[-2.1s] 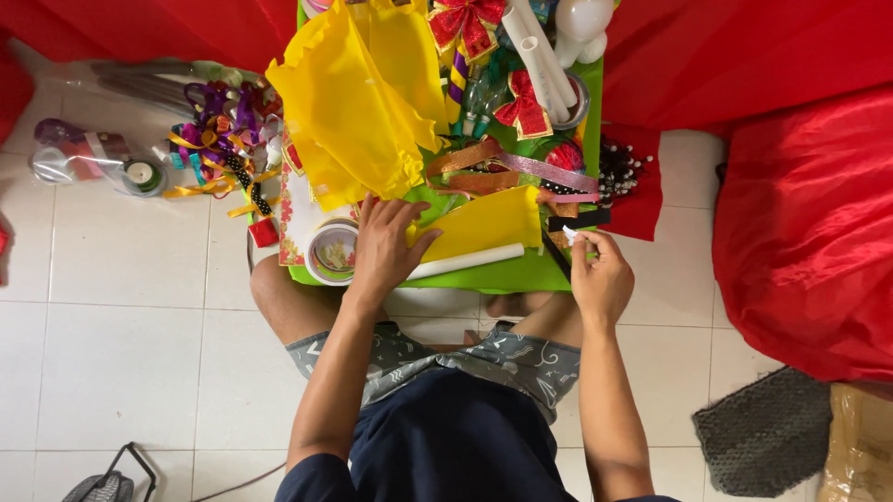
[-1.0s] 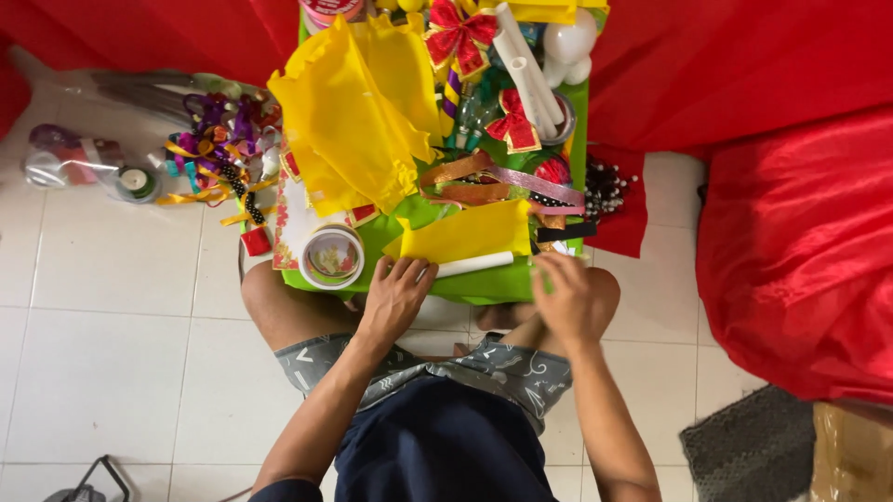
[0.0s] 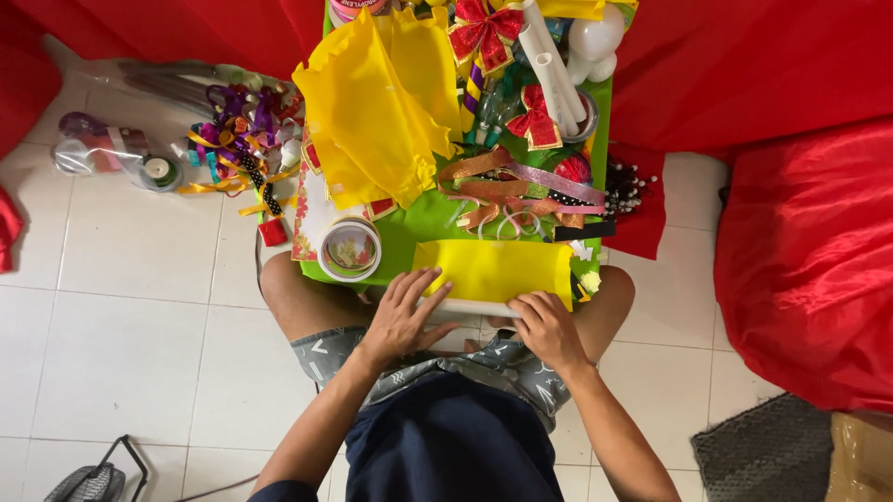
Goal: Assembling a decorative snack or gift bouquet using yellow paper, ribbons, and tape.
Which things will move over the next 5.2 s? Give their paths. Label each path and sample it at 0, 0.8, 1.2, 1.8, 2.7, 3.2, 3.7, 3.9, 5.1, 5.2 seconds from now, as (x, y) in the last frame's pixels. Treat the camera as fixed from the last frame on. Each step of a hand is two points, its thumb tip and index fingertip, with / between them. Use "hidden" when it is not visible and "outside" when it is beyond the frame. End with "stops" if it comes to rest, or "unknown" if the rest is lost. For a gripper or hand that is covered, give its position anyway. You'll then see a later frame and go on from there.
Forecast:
yellow paper strip: (493, 272) (473, 262) (474, 261) (474, 260) (483, 265) (482, 268) (480, 241) stops
white paper tube: (476, 308) (477, 296) (478, 294) (477, 288) (474, 297) (474, 288) (483, 271) (482, 270) stops
left hand: (459, 319)/(453, 282) (456, 297)/(457, 296) (455, 299)/(455, 290) (457, 293)/(459, 280) (450, 269)/(457, 252) (444, 246)/(450, 247) (466, 258)/(475, 253) (458, 283)/(461, 266) (451, 271)/(456, 264) (449, 268)/(456, 265)
right hand: (512, 311)/(508, 303) (503, 299)/(496, 286) (508, 299)/(501, 285) (513, 296)/(505, 281) (510, 303)/(507, 290) (507, 301)/(502, 286) (511, 281)/(507, 267) (512, 282)/(506, 266) (489, 295)/(492, 266) (496, 291)/(495, 266)

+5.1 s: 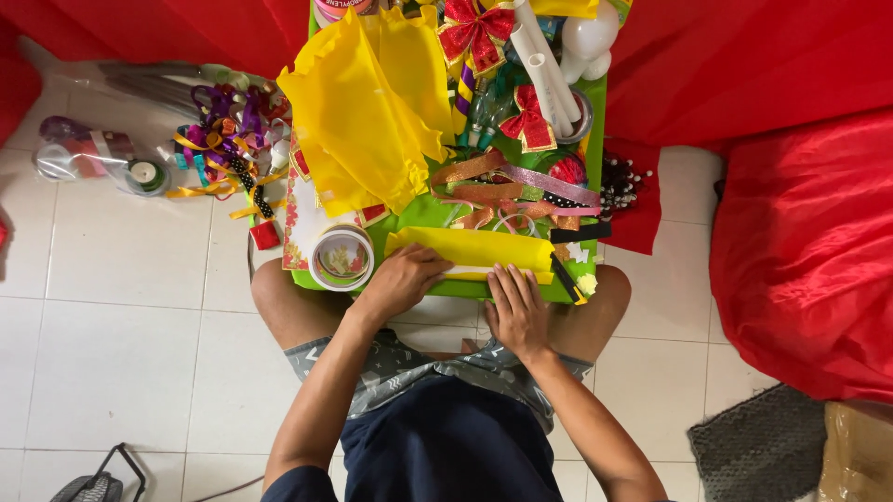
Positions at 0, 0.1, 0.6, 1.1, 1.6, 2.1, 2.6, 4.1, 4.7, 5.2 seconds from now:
yellow paper strip: (470, 251) (470, 250) (471, 251) (470, 251) (470, 250) (468, 255) (469, 265) stops
right hand: (483, 298)/(486, 270) (490, 294)/(488, 270) (499, 279)/(487, 267) (499, 281)/(493, 269) (495, 277)/(482, 263) (496, 279)/(485, 268) (493, 289)/(488, 278) stops

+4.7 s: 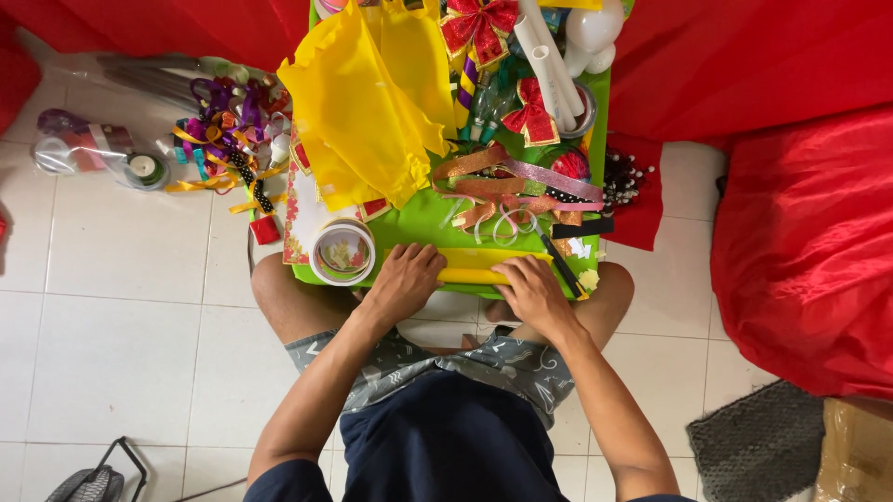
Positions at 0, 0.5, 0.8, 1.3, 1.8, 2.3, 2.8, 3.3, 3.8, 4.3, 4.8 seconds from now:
yellow paper strip: (470, 266) (469, 267) (469, 265) (469, 266) (470, 270) (473, 265) (470, 256) (487, 234) (431, 241) (423, 251) (415, 235)
left hand: (444, 282)/(438, 265) (444, 283)/(438, 264) (445, 276)/(439, 263) (436, 275)/(436, 265) (437, 267)/(435, 267) (459, 278)/(475, 258) (479, 284)/(482, 248) (463, 261)/(471, 228) (441, 257)/(438, 227) (429, 253)/(422, 226) (449, 266)/(438, 233)
right hand: (499, 285)/(493, 269) (497, 282)/(494, 269) (498, 279)/(496, 268) (503, 278)/(496, 265) (505, 279)/(502, 269) (507, 269)/(502, 261) (522, 258)/(518, 240) (546, 291)/(550, 272) (472, 297)/(461, 274) (478, 290)/(453, 281) (472, 283)/(464, 263)

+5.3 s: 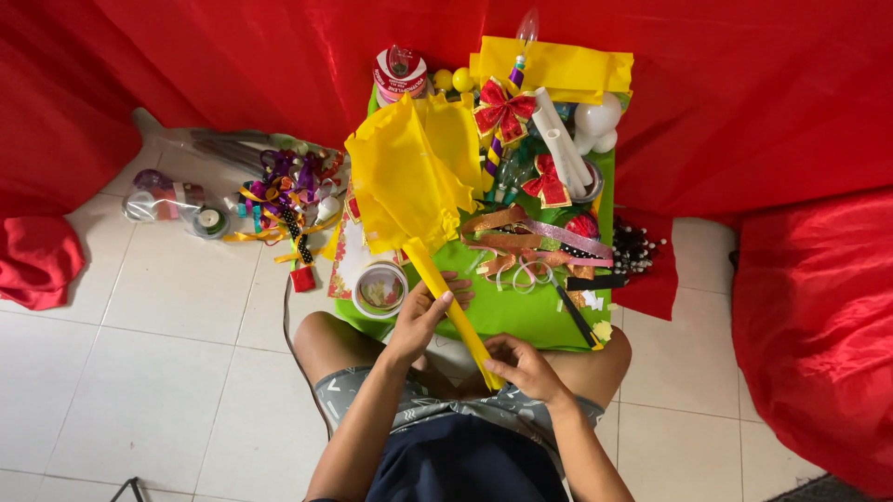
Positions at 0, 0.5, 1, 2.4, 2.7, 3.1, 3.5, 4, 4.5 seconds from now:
yellow paper strip: (453, 312) (468, 331) (471, 331) (491, 335) (493, 339) (495, 333) (499, 333) (503, 336) (504, 339)
left hand: (450, 293)/(456, 273) (467, 307)/(473, 281) (462, 311)/(437, 289) (482, 320)/(470, 305) (482, 316)/(466, 314) (488, 321)/(462, 294) (486, 317)/(465, 294) (484, 314)/(474, 309) (481, 324)/(471, 315)
right hand: (484, 367)/(480, 351) (480, 356)/(464, 342) (479, 353)/(472, 332) (494, 355)/(489, 338) (495, 356)/(489, 341) (498, 353)/(494, 335) stops

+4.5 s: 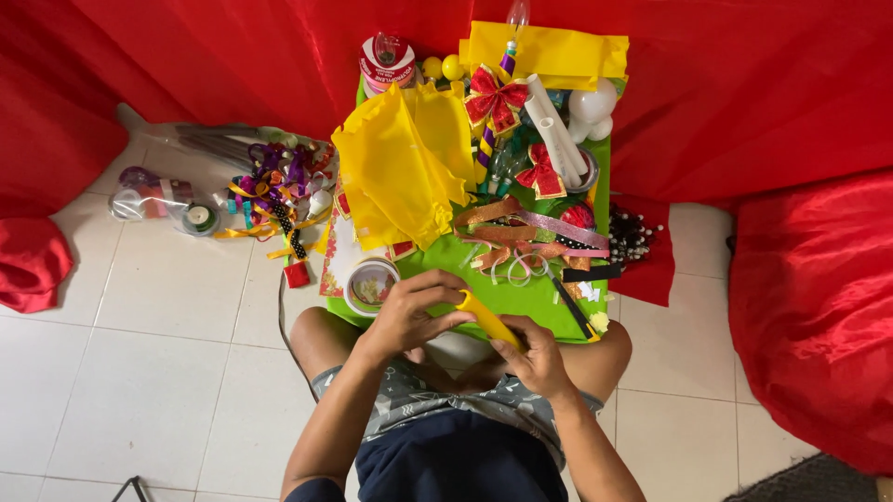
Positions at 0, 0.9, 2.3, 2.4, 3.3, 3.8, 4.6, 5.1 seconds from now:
yellow paper strip: (497, 328) (500, 333) (510, 329) (513, 322) (481, 300) (486, 303) (483, 317) (482, 320)
left hand: (471, 314)/(461, 305) (442, 321)/(442, 325) (445, 325)/(443, 322) (419, 296)/(428, 303) (470, 350)/(478, 355) (481, 344)/(489, 338) (471, 351)/(489, 348) (471, 348)/(487, 339)
right hand: (495, 342)/(493, 325) (497, 345)/(491, 325) (505, 339)/(500, 316) (511, 331)/(504, 310) (498, 307)/(514, 262) (468, 316)/(517, 274) (486, 316)/(504, 284) (492, 316)/(510, 290)

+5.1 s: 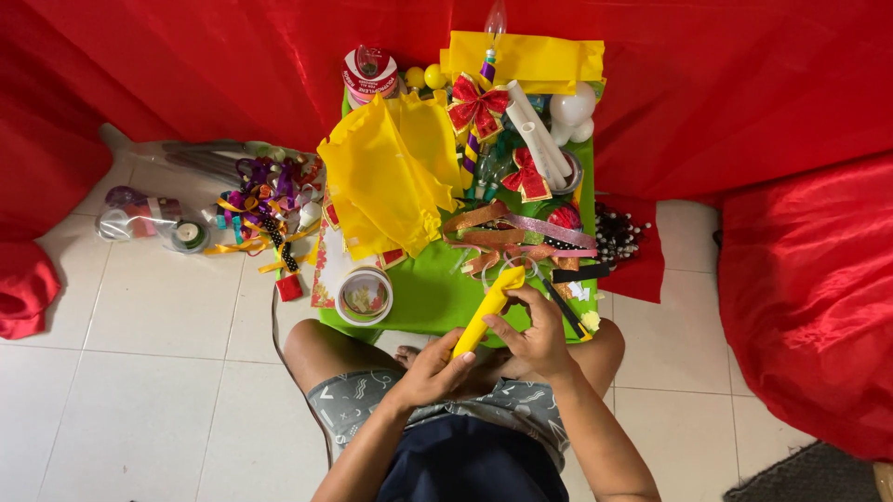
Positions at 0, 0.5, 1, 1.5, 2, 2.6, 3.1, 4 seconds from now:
yellow paper strip: (477, 325) (475, 328) (473, 334) (470, 335) (471, 337) (474, 340) (476, 351) (479, 347)
right hand: (487, 320)/(504, 294) (490, 318)/(502, 301) (489, 327)/(508, 312) (484, 323)/(501, 295) (491, 324)/(501, 314) (496, 327)/(511, 316) (504, 335)/(524, 343) (506, 340)/(524, 337)

